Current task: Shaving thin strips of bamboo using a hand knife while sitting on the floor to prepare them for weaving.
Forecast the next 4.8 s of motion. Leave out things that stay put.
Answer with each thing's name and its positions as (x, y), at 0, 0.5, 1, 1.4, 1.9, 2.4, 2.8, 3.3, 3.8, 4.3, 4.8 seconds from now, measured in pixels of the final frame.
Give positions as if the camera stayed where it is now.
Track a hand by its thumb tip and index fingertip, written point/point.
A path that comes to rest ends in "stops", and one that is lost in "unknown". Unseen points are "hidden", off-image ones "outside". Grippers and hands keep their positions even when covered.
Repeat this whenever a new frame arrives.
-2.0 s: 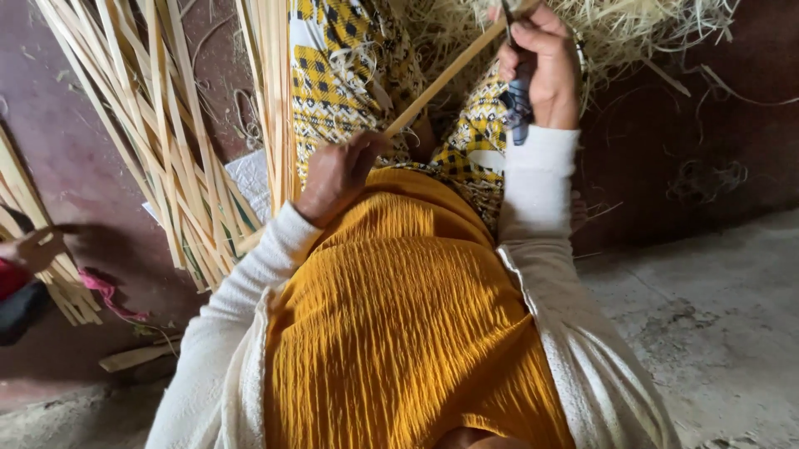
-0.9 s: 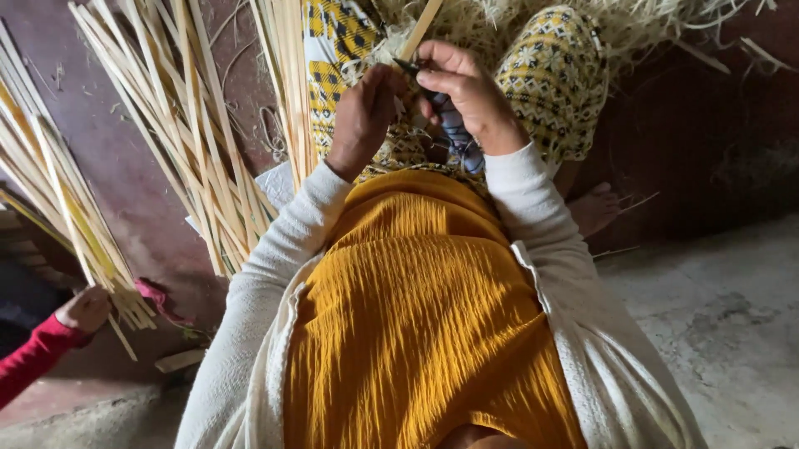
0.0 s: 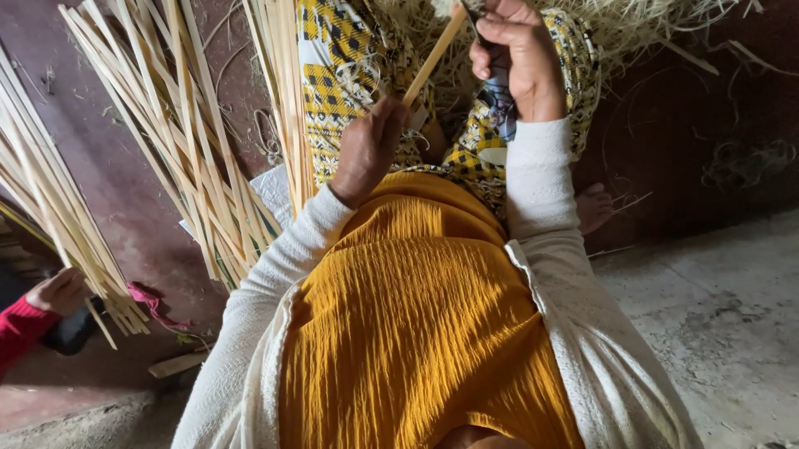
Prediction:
thin bamboo strip: (434, 56) (436, 71) (440, 79) (407, 46) (439, 48) (434, 71) (438, 81) (394, 57) (428, 50) stops
knife with cloth-wrapped handle: (497, 77) (521, 66) (589, 24) (508, 94) (473, 101) (496, 80) (520, 68) (548, 62) (451, 124) (446, 131) (445, 130)
left hand: (401, 112)/(406, 118) (386, 146)/(391, 149) (358, 176)/(362, 173) (376, 111)/(380, 109) (403, 103)/(408, 109) (399, 133)/(402, 134) (378, 163)/(383, 162) (359, 135)/(364, 151) (404, 102)/(410, 106) (408, 106)/(409, 115) (407, 103)/(406, 121)
right hand: (478, 25)/(473, 4) (511, 2)/outside outside (492, 29)/outside (450, 64)/(442, 48) (481, 36)/(474, 15) (511, 14)/outside (552, 1)/outside (429, 93)/(421, 61) (418, 99)/(410, 72) (417, 98)/(407, 84)

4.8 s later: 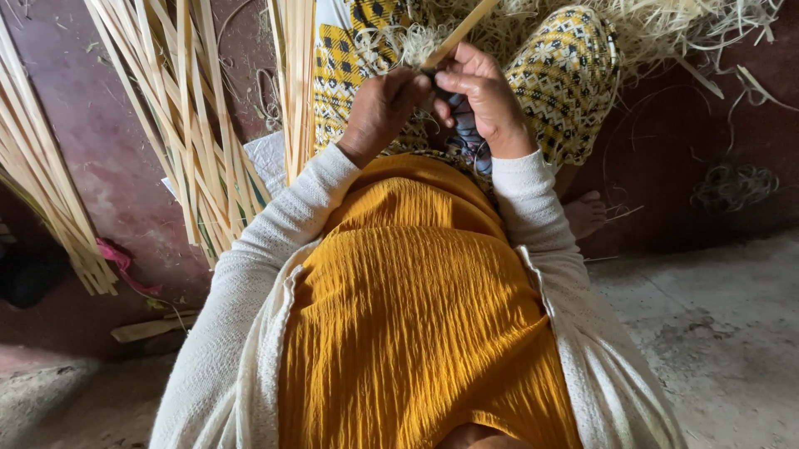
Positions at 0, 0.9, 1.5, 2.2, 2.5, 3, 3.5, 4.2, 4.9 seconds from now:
thin bamboo strip: (458, 34) (458, 33) (454, 68) (463, 42) (439, 72) (424, 81) (408, 70) (458, 1) (465, 24)
knife with cloth-wrapped handle: (462, 117) (464, 115) (524, 81) (474, 103) (497, 90) (504, 82) (598, 43) (469, 104) (495, 87)
left hand: (425, 83)/(420, 102) (428, 82)/(418, 100) (403, 118)/(389, 144) (413, 98)/(406, 107) (393, 115)/(395, 126) (377, 134)/(376, 145) (337, 149)/(343, 150) (420, 52)/(431, 55) (418, 84)/(428, 90)
right hand: (437, 78)/(429, 62) (440, 75)/(429, 58) (519, 26)/(520, 5) (454, 66)/(446, 45) (488, 46)/(483, 28) (490, 36)/(488, 19) outside (445, 60)/(442, 46) (480, 36)/(482, 29)

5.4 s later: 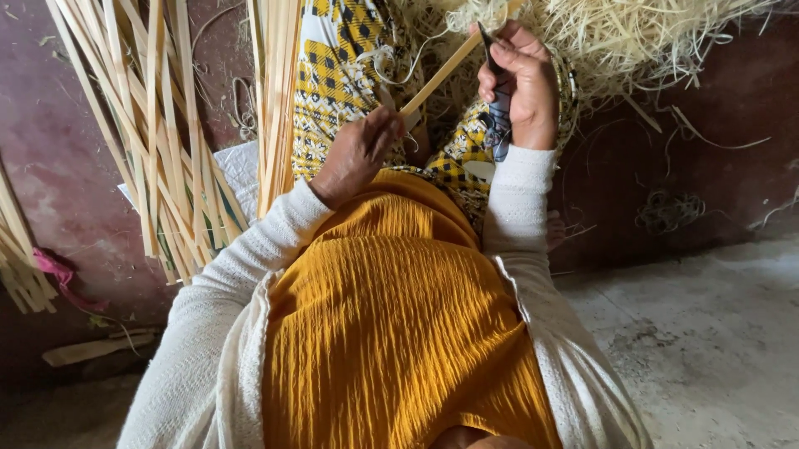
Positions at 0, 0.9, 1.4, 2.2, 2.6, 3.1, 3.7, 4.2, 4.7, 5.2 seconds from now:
thin bamboo strip: (449, 66) (420, 85) (421, 29) (442, 47) (445, 47) (438, 61) (428, 84) (428, 88) (380, 54) (437, 46)
knife with cloth-wrapped handle: (499, 97) (594, 73) (459, 118) (459, 113) (456, 113) (479, 95) (504, 82) (534, 69) (528, 104) (446, 134)
left hand: (396, 125)/(400, 135) (320, 168)/(329, 173) (387, 72)/(392, 75) (396, 90)/(399, 99) (395, 101)/(400, 104) (385, 122)/(392, 129) (363, 150)/(368, 151) (336, 169)/(341, 170) (328, 114)/(357, 137) (392, 84)/(397, 123)
right hand: (495, 49)/(497, 42) (637, 10)/(634, 2) (444, 69)/(436, 34) (441, 66)/(434, 39) (438, 73)/(433, 57) (469, 49)/(468, 35) (502, 33)/(504, 24) (540, 8)/outside (538, 40)/(535, 19) (420, 97)/(415, 76)

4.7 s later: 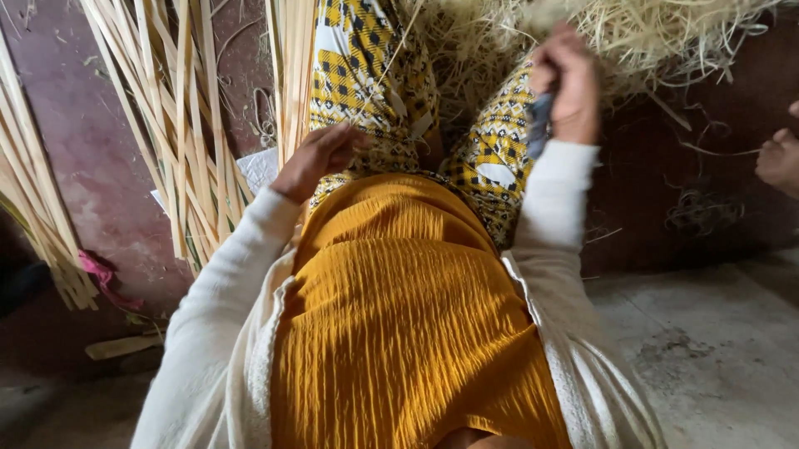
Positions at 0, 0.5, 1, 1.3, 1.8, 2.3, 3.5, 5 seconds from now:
thin bamboo strip: (391, 62) (446, 52) (453, 70) (443, 85) (435, 96) (436, 105) (443, 46) (448, 96)
knife with cloth-wrapped handle: (542, 106) (456, 138) (469, 129) (484, 121) (495, 115) (514, 103) (456, 135) (537, 84)
left hand: (342, 121)/(370, 143) (402, 91)/(408, 129) (396, 110)/(403, 150) (384, 128)/(387, 165) (364, 148)/(364, 185) (349, 167)/(353, 201) (404, 78)/(409, 118) (371, 159)/(374, 189)
right hand: (551, 42)/(547, 21) (430, 103)/(425, 82) (446, 88)/(443, 73) (463, 75)/(462, 59) (479, 65)/(476, 54) (508, 49)/(510, 36) (433, 93)/(427, 83) (543, 17)/(542, 2)

